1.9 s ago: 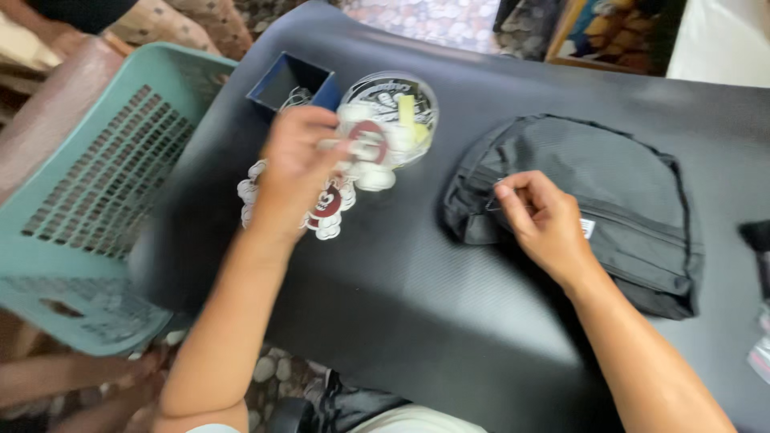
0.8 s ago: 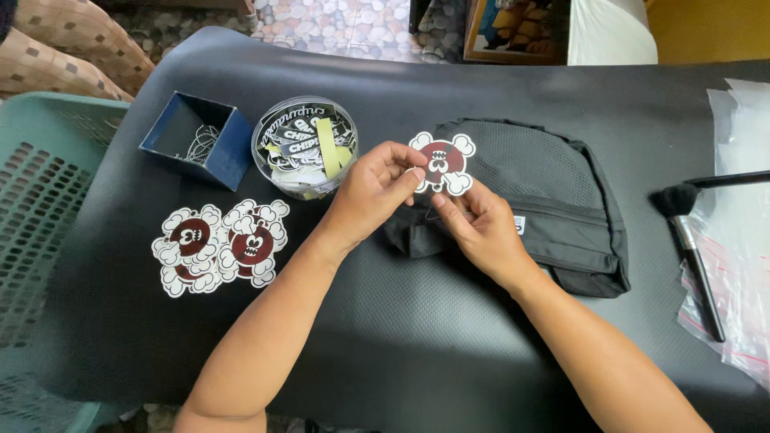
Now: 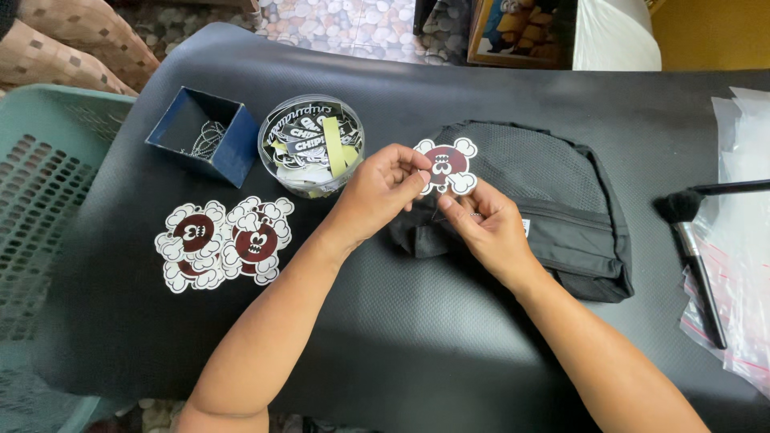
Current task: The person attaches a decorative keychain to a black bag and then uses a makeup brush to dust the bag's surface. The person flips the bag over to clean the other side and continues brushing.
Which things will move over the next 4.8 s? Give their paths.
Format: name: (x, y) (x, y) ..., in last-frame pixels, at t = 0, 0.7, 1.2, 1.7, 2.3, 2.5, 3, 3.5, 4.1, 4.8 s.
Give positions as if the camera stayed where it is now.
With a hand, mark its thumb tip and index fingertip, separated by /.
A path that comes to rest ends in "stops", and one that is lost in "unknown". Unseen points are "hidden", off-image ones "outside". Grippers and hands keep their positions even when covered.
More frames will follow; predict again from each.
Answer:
red and white skull-and-crossbones keychain: (444, 166) (443, 167) (441, 165) (435, 166) (436, 171) (433, 169) (427, 196) (426, 204) stops
left hand: (427, 178)/(429, 167) (425, 180)/(427, 168) (424, 184)/(428, 175) (422, 186)/(431, 176) (432, 198)/(439, 188) (435, 200)/(439, 197) (433, 194)/(432, 196) (437, 201)/(442, 187) (435, 199)/(441, 173) (438, 211)/(432, 212)
right hand: (437, 195)/(442, 204) (440, 196)/(442, 200) (441, 195)/(444, 203) (437, 192)/(445, 205) (437, 195)/(444, 206) (438, 195)/(444, 207) (460, 204)/(461, 200) (448, 219)/(451, 192) (451, 204)/(449, 201) (461, 194)/(455, 183)

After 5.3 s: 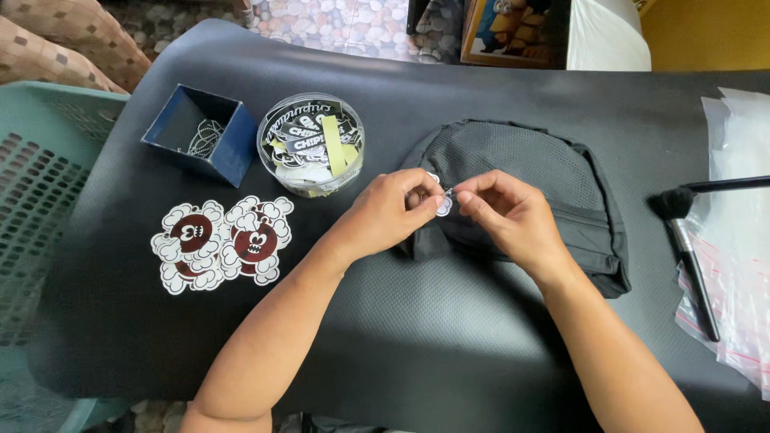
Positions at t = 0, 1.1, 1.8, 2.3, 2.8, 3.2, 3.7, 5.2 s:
right hand: (463, 196)/(462, 191) (460, 193)/(459, 181) (452, 195)/(449, 181) (457, 192)/(461, 161) (438, 212)/(440, 189) (440, 214)/(442, 188) (435, 210)/(443, 197) (455, 198)/(454, 187)

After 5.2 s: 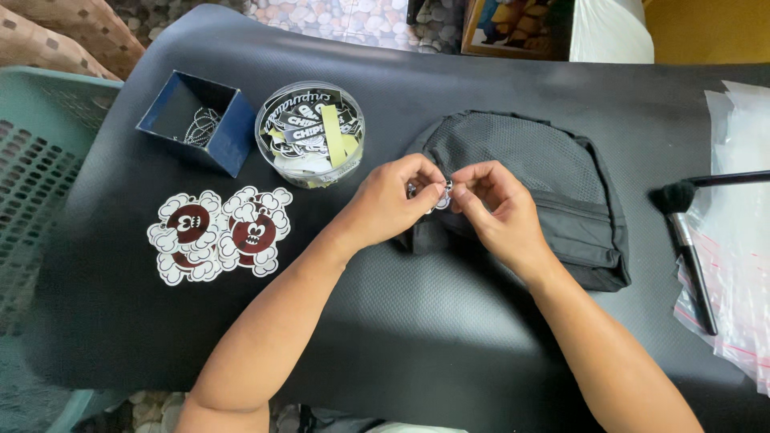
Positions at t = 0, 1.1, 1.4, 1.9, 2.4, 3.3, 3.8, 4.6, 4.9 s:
left hand: (439, 190)/(440, 183) (436, 190)/(439, 187) (434, 192)/(434, 189) (430, 194)/(430, 193) (434, 188)/(437, 183) (439, 192)/(437, 178) (438, 190)/(441, 176) (431, 190)/(435, 165) (437, 194)/(440, 166)
right hand: (456, 190)/(456, 179) (450, 200)/(447, 193) (448, 197)/(447, 195) (449, 197)/(446, 195) (450, 193)/(449, 187) (452, 190)/(456, 177) (451, 188)/(456, 174) (450, 188)/(454, 177) (445, 192)/(450, 181)

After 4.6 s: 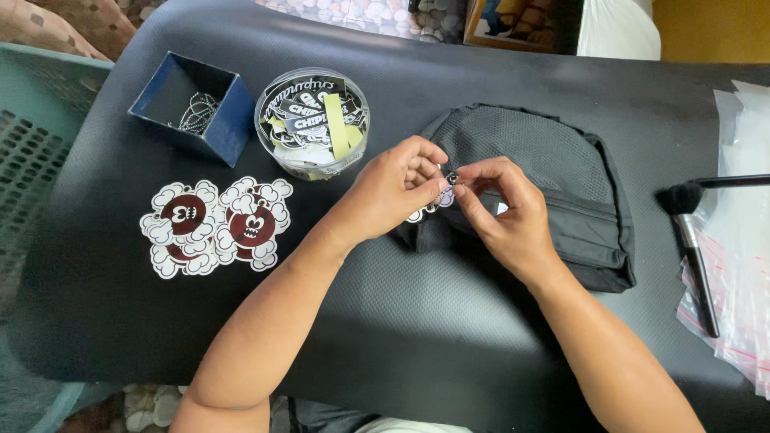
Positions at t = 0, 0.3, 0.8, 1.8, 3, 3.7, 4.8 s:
left hand: (437, 185)/(442, 159) (443, 190)/(447, 161) (444, 193)/(449, 158) (445, 194)/(442, 196) (442, 188)/(440, 192) (442, 187)/(437, 193) (442, 194)/(436, 200)
right hand: (457, 184)/(462, 172) (453, 188)/(458, 177) (451, 193)/(460, 158) (454, 193)/(465, 172) (450, 192)/(462, 181) (448, 194)/(460, 180) (443, 198)/(456, 174)

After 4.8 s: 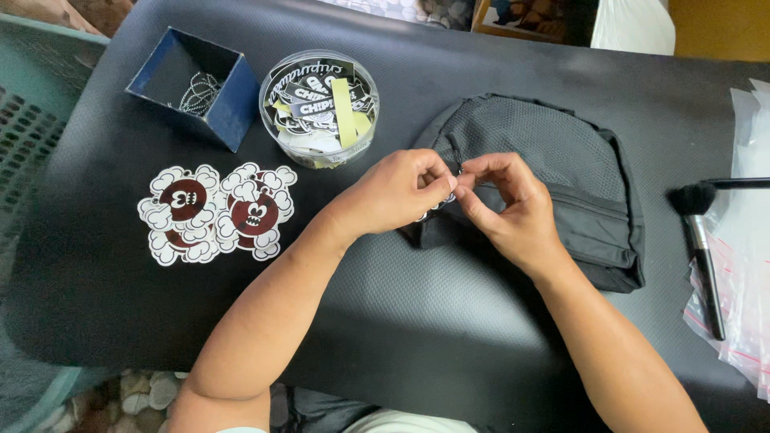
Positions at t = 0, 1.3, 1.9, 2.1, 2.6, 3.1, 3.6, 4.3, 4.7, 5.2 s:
left hand: (453, 186)/(446, 193) (449, 187)/(454, 184) (454, 184)/(460, 179) (451, 182)/(458, 179) (449, 182)/(454, 183) (446, 179)/(445, 180) (442, 169)/(442, 171) (440, 187)/(446, 171) stops
right hand: (454, 191)/(468, 166) (463, 183)/(466, 164) (465, 179)/(465, 163) (465, 179)/(466, 162) (463, 179)/(460, 173) (464, 177)/(464, 171) (462, 177)/(462, 170) (459, 180)/(459, 174) (456, 190)/(465, 166) (455, 187)/(465, 170)

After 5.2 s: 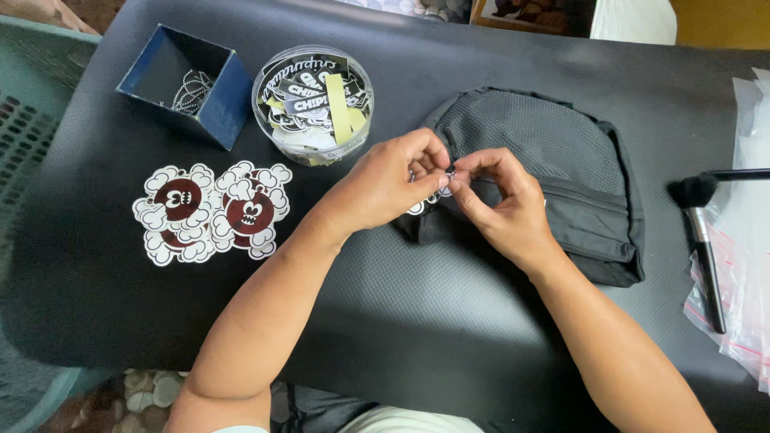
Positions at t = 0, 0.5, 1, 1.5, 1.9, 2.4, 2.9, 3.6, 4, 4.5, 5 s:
left hand: (440, 180)/(445, 165) (441, 181)/(447, 167) (442, 180)/(450, 166) (441, 178)/(447, 167) (442, 183)/(448, 172) (438, 184)/(447, 172) (442, 187)/(443, 176) (447, 184)/(446, 180) (448, 184)/(447, 180) (446, 185)/(443, 184) (450, 168)/(442, 179)
right hand: (451, 182)/(461, 165) (451, 184)/(457, 167) (453, 182)/(461, 166) (454, 182)/(459, 166) (454, 183)/(461, 167) (452, 185)/(456, 168) (455, 178)/(463, 165) (455, 177)/(474, 172) (457, 177)/(465, 169) (453, 174)/(457, 168) (462, 173)/(478, 171)

